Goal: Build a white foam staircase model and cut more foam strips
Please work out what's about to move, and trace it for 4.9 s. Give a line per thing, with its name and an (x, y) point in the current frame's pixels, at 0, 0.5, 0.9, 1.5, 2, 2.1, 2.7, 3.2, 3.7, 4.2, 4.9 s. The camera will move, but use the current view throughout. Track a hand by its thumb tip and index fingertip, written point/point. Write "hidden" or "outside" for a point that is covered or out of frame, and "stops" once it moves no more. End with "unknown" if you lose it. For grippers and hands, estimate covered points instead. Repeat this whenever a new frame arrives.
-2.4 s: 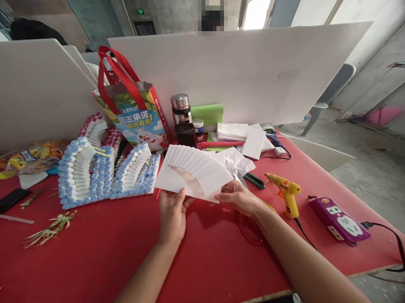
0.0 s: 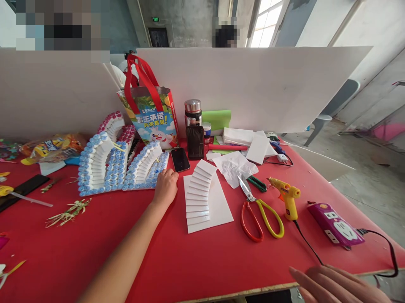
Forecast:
white foam staircase model: (206, 198) (206, 198) (206, 198) (206, 198) (206, 198) (206, 198) (206, 198) (190, 199) (182, 198) (178, 194) (177, 195)
left hand: (174, 179)/(180, 179) (176, 178)/(179, 179) (227, 203)/(235, 204) (257, 212)/(250, 210) (247, 220)/(250, 218) (242, 221)/(250, 223) (230, 221)/(235, 209) (219, 228)/(227, 221) (208, 227)/(217, 221) (197, 224)/(212, 214) (228, 214)/(234, 202)

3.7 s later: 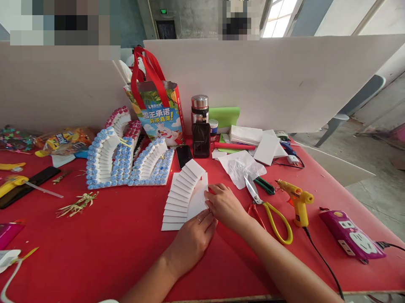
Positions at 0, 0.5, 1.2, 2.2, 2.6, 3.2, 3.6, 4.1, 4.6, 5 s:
scissors with red and yellow handles: (266, 211) (266, 211) (261, 206) (257, 211) (253, 191) (240, 178) (240, 169) stops
white foam rectangle: (266, 149) (266, 149) (266, 149) (266, 149) (266, 149) (266, 149) (266, 149) (270, 145) (273, 141) (270, 138)
left hand: (212, 228)/(221, 222) (201, 224)/(216, 214) (233, 216)/(240, 204) (230, 206)/(233, 192) (229, 205)/(233, 192) (228, 204)/(233, 195) (230, 209)/(223, 220) (231, 211)/(224, 221) stops
right hand: (208, 200)/(208, 200) (208, 198)/(203, 195) (260, 214)/(266, 205) (263, 227)/(262, 209) (255, 202)/(255, 189) (243, 185)/(244, 179) (253, 168)/(252, 166) unknown

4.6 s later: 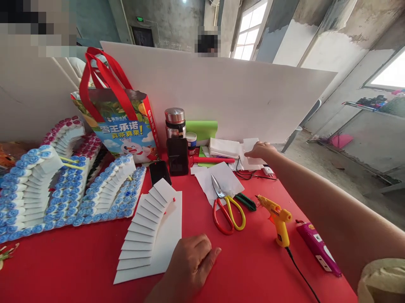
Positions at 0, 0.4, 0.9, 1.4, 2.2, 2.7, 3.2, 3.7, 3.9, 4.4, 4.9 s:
folded stack of white sheets: (224, 148) (224, 148) (216, 149) (218, 148) (231, 135) (234, 217) (211, 248) (213, 241) (220, 227) (228, 236) (216, 236)
left hand: (214, 249)/(209, 264) (215, 251)/(209, 265) (216, 253)/(208, 266) (216, 255)/(207, 268) (214, 252)/(212, 260) (183, 220)/(204, 207) (202, 228)/(204, 217) (189, 219)/(185, 200) (186, 219)/(178, 196) (203, 230)/(189, 202) (200, 227)/(200, 213)
right hand: (244, 155)/(258, 147) (224, 153)/(224, 145) (220, 151)/(220, 149) (226, 145)/(226, 143) (250, 127)/(251, 129) (251, 167)/(250, 169) (217, 202)/(216, 210) (216, 204)/(214, 192) (225, 195)/(228, 187) (232, 192)/(237, 193) (234, 189)/(231, 188)

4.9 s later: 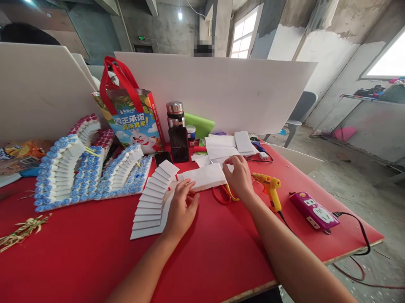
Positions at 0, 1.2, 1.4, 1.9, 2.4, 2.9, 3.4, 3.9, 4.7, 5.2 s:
white foam staircase model: (154, 202) (154, 202) (154, 202) (154, 202) (154, 202) (154, 202) (165, 198) (164, 195) (135, 173) (131, 170)
folded stack of white sheets: (204, 178) (199, 186) stops
creased white sheet: (221, 147) (216, 141) (217, 129) (210, 187) (208, 187) (214, 179) stops
left hand: (198, 193)/(198, 183) (196, 193)/(196, 183) (196, 189)/(194, 177) (196, 188)/(197, 183) (197, 191)/(197, 190) (208, 207)/(211, 206) (186, 195)/(185, 181) (171, 196)/(150, 176) (141, 178)/(102, 161) (137, 176)/(103, 160)
right hand: (226, 163)/(224, 163) (219, 145)/(215, 147) (223, 131)/(219, 137) (220, 176)/(218, 176) (220, 180)/(219, 177) (225, 173)/(224, 171) (228, 172)/(227, 170) (228, 171)/(227, 169) (227, 173)/(226, 170) (226, 174)/(225, 172)

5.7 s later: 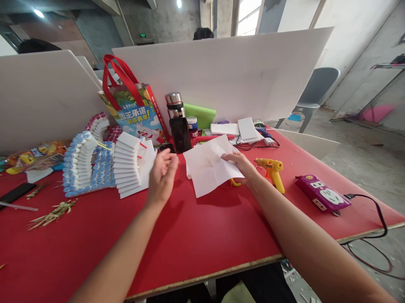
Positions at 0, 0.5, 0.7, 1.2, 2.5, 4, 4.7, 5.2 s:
creased white sheet: (212, 165) (201, 174) (200, 172) (201, 174) (203, 181) (198, 172) (203, 183) (201, 195)
left hand: (172, 158)/(169, 149) (189, 173)/(194, 176) (186, 172)/(189, 173) (185, 173)/(189, 171) (174, 176)/(187, 180) (186, 176)/(187, 175) (180, 184)/(189, 188) (202, 193)/(204, 203)
right hand: (222, 157)/(221, 157) (210, 170)/(210, 167) (210, 172)/(209, 169) (212, 168)/(211, 166) (219, 158)/(216, 166) (214, 172)/(212, 168) (225, 175)/(222, 174) (225, 183)/(216, 187)

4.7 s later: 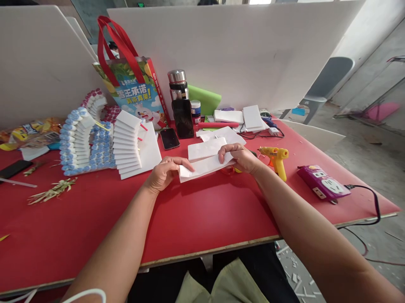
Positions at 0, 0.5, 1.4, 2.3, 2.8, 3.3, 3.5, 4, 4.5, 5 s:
scissors with red and yellow handles: (234, 169) (234, 169) (234, 169) (234, 169) (219, 158) (244, 170) (234, 152) (219, 156) (221, 167) (219, 167)
creased white sheet: (206, 167) (203, 179) (197, 179) (198, 177) (189, 157) (187, 155) (186, 154) (180, 147) (190, 154) (192, 154)
left hand: (182, 166)/(192, 171) (205, 176)/(206, 186) (190, 181)/(192, 191) (192, 178)/(192, 187) (188, 157)/(196, 156) (188, 155)/(194, 156) (188, 154)/(192, 157) (180, 149)/(184, 153) (192, 155)/(191, 158) (195, 156)/(190, 158)
right hand: (228, 161)/(225, 159) (228, 168)/(219, 171) (182, 143)/(174, 140) (225, 157)/(215, 156) (231, 164)/(229, 159) (245, 181)/(241, 169) (234, 165)/(235, 153) (228, 170)/(219, 167) (221, 186)/(218, 173) (219, 186)/(216, 174)

